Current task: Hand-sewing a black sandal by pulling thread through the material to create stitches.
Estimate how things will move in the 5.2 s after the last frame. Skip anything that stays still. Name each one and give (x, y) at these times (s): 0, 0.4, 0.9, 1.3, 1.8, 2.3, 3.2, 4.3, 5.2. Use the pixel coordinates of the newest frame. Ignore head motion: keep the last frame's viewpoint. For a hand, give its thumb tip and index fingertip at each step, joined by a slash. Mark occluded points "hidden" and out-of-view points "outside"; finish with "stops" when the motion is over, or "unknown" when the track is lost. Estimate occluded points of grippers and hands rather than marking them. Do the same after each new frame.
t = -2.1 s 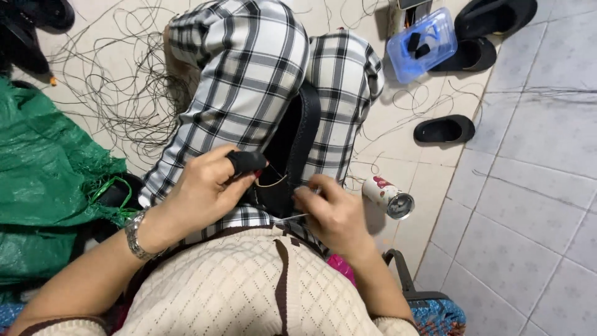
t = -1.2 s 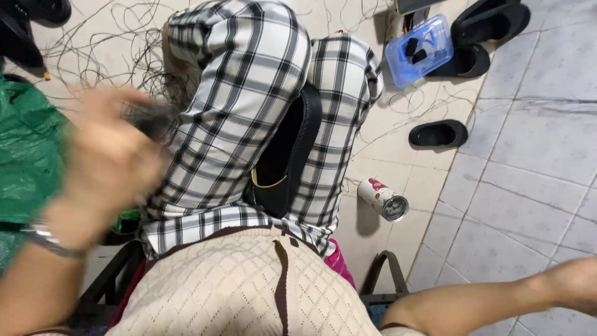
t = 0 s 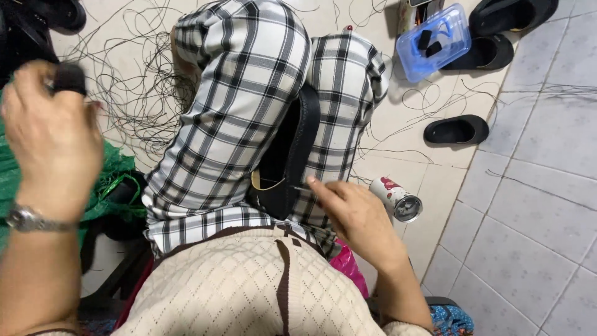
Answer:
sewing awl: (312, 191) (324, 190) (314, 194) (309, 187) (308, 186) (300, 185) hidden hidden (348, 188)
black sewing thread: (271, 180) (281, 182) hidden hidden hidden (276, 173) hidden (378, 186) (307, 181)
left hand: (125, 111)/(100, 115) (268, 199)/(251, 201) (277, 196)/(263, 197) (278, 198)/(262, 195) (275, 199)/(262, 194) (238, 186)/(220, 190) (254, 180)/(263, 172) (93, 124)/(78, 110) (264, 192)/(234, 176)
right hand: (325, 199)/(310, 174) (330, 202)/(301, 176) (318, 205)/(297, 176) (310, 196)/(291, 176) (308, 192)/(288, 179) (307, 188)/(304, 180) (366, 233)/(342, 196) unknown

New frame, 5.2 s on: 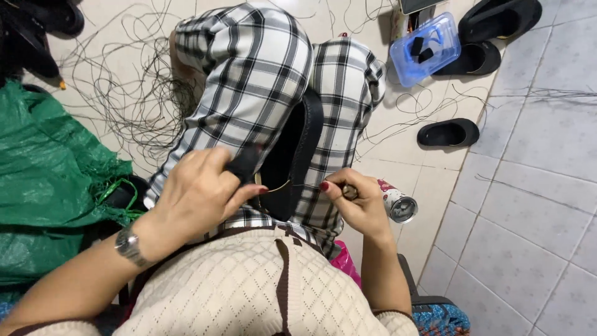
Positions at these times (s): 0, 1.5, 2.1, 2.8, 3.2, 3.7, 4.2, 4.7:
sewing awl: (348, 191) (314, 199) (304, 193) (293, 188) (327, 216) (305, 203) (312, 203) (319, 203)
black sewing thread: (307, 186) hidden hidden (282, 182) (310, 186) (278, 182) (389, 192) (291, 190)
left hand: (265, 196)/(235, 181) (280, 196)/(265, 200) (250, 195)/(241, 195) (266, 192)/(260, 194) (242, 176)/(245, 171) (258, 184)/(252, 186) (186, 135)/(163, 153) (266, 178)/(271, 194)
right hand: (321, 184)/(321, 189) (316, 221)/(301, 175) (302, 204)/(293, 176) (303, 203)/(294, 186) (314, 208)/(313, 196) (318, 189)/(313, 181) unknown

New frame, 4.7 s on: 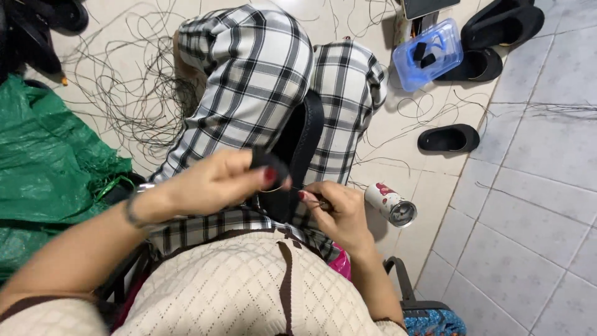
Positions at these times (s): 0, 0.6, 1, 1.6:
sewing awl: (322, 203) (328, 189) (325, 199) (321, 193)
left hand: (271, 177)/(275, 193) (271, 182)/(262, 166) (285, 202)/(264, 197) (282, 200)/(265, 194)
right hand: (303, 196)/(303, 192) (325, 195)/(306, 176) (326, 208)/(303, 179) (318, 200)/(304, 180)

